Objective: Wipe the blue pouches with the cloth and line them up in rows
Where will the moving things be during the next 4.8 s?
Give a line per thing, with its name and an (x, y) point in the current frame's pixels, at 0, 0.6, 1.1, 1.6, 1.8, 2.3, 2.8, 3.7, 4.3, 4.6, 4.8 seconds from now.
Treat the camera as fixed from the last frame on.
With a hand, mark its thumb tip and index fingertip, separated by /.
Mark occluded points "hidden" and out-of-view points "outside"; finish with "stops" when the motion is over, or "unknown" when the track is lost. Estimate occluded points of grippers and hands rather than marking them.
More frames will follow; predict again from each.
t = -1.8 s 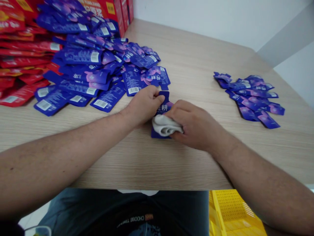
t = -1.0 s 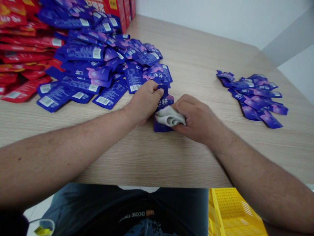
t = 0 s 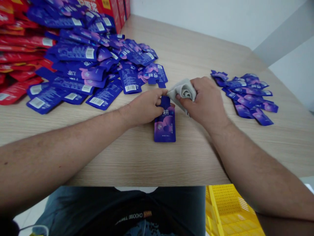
white folded cloth: (183, 92) (190, 94) (175, 105) (179, 100) (178, 101) (174, 113) (178, 104) (176, 112) (183, 99) (183, 98) (179, 102)
blue pouch: (165, 121) (154, 109) (163, 116) (167, 114) (167, 115) (168, 111) (168, 117) (163, 116) (165, 123) stops
left hand: (164, 113)/(175, 101) (157, 95)/(153, 91) (164, 96)/(164, 92) (167, 97)/(166, 99) (167, 95)/(166, 99) (166, 96)/(167, 98) (166, 98)/(166, 101) (165, 100)/(165, 102) (167, 109)/(172, 110) stops
right hand: (180, 98)/(184, 95) (181, 97)/(185, 92) (169, 110)/(174, 104) (174, 103)/(178, 99) (172, 104)/(177, 100) (177, 117)/(172, 112) (175, 114)/(171, 108) (174, 115)/(177, 111) (177, 105)/(182, 103) stops

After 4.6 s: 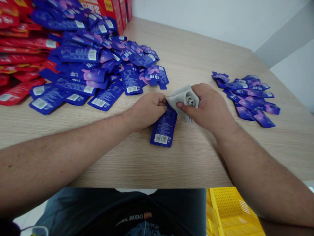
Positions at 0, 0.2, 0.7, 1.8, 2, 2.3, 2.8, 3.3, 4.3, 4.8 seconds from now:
white folded cloth: (184, 100) (180, 104) (191, 96) (190, 98) (196, 94) (216, 87) (228, 95) (220, 98) (207, 105) (201, 112)
blue pouch: (165, 125) (164, 126) (153, 87) hidden hidden hidden hidden hidden hidden hidden
left hand: (167, 110)/(174, 112) (167, 111)/(174, 111) (147, 72)/(152, 70) (156, 111)/(158, 116) (154, 109)/(157, 114) (153, 108)/(156, 114) (153, 109)/(157, 115) (153, 111)/(156, 115) (160, 118)/(172, 118) (167, 135)/(184, 131)
right hand: (177, 107)/(183, 105) (179, 105)/(183, 102) (187, 97)/(191, 97) (185, 97)/(188, 98) (194, 92)/(197, 95) (214, 85)/(216, 84) (227, 91)/(231, 93) (218, 95)/(222, 95) (201, 100)/(199, 102) (192, 109)/(189, 108)

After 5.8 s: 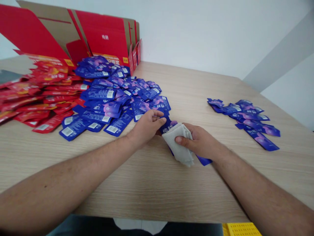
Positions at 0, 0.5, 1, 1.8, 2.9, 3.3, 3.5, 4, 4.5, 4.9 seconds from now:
white folded cloth: (179, 142) (192, 146) (188, 128) (173, 154) (178, 152) (175, 143) (174, 141) (176, 133) (169, 164) (169, 175)
blue pouch: (168, 128) (167, 138) (173, 145) (167, 142) (168, 141) (167, 141) (168, 147) (168, 150) (166, 140) (165, 143)
left hand: (167, 120)/(165, 117) (162, 119)/(162, 122) (171, 125)/(168, 128) (169, 125)/(167, 127) (167, 122)/(165, 125) (167, 123)/(166, 125) (169, 125)/(168, 128) (170, 127)/(169, 130) (167, 123)/(166, 126) (166, 122)/(166, 126)
right hand: (172, 142)/(173, 137) (185, 145)/(182, 144) (183, 130)/(185, 128) (177, 153)/(167, 149) (181, 157)/(170, 153) (178, 146)/(171, 140) (176, 145)/(170, 141) (178, 136)/(174, 131) (173, 161)/(164, 156) (173, 171)/(163, 167)

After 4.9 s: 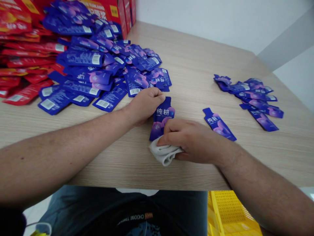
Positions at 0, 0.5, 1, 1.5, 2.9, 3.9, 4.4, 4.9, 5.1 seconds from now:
white folded cloth: (164, 151) (186, 99) (190, 102) (177, 110) (170, 125) (182, 106) (169, 138) (173, 121) (191, 102)
blue pouch: (162, 121) (168, 124) (154, 121) (167, 126) (167, 117) (169, 123) (166, 116) stops
left hand: (164, 98)/(164, 102) (168, 101)/(167, 104) (164, 102)/(162, 99) (169, 104)/(169, 99) (167, 99)/(165, 103) (169, 103)/(170, 108) (166, 100)/(165, 103) unknown
right hand: (169, 148)/(159, 144) (181, 103)/(183, 100) (183, 102)/(187, 99) (176, 113)/(177, 107) (174, 128)/(165, 123) (177, 111)/(180, 108) (174, 138)/(164, 135) (177, 120)/(174, 115) (183, 103)/(188, 103)

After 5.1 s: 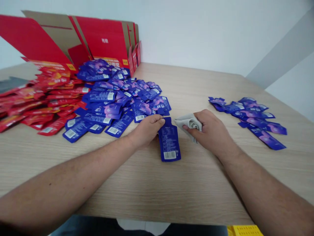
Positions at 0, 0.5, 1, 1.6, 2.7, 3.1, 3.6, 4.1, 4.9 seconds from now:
white folded cloth: (189, 125) (185, 128) (189, 127) (218, 125) (191, 134) (183, 137) (186, 133) (169, 147) (173, 147)
blue pouch: (169, 140) (139, 100) hidden hidden hidden hidden hidden hidden hidden
blue pouch: hidden hidden hidden (222, 149) (185, 152) (175, 151) (172, 151) (167, 143) (169, 166)
left hand: (167, 120)/(166, 126) (134, 93)/(138, 93) (132, 102)/(141, 96) (152, 117)/(159, 118) (171, 129)/(174, 128) (168, 130)/(171, 133) (172, 130)/(168, 135) (168, 123)/(165, 130) (168, 128)/(169, 130)
right hand: (183, 126)/(187, 126) (182, 129)/(184, 128) (185, 126)/(188, 126) (210, 121)/(212, 123) (185, 132)/(183, 130) (179, 134)/(177, 132) (181, 132)/(179, 128) (174, 150)/(166, 145) (177, 148)/(168, 144)

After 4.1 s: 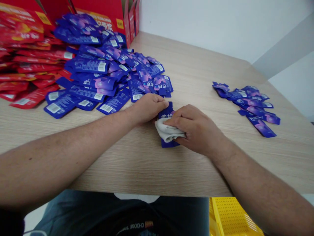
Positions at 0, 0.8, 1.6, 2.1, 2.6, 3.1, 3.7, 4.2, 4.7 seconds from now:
white folded cloth: (169, 130) (172, 129) (182, 121) (182, 120) (183, 119) (174, 127) (168, 129) (168, 135) (174, 119)
blue pouch: (168, 125) (167, 148) (166, 149) (170, 133) (169, 131) (168, 131) (162, 130) stops
left hand: (169, 105)/(165, 113) (168, 110)/(169, 112) (162, 127)/(161, 128) (164, 118)/(166, 118) (168, 112)/(163, 117) stops
right hand: (174, 133)/(165, 128) (176, 131)/(167, 126) (183, 123)/(178, 119) (183, 123)/(179, 118) (184, 122)/(179, 117) (175, 130)/(167, 125) (173, 131)/(165, 126) (173, 133)/(164, 129) (174, 126)/(168, 121)

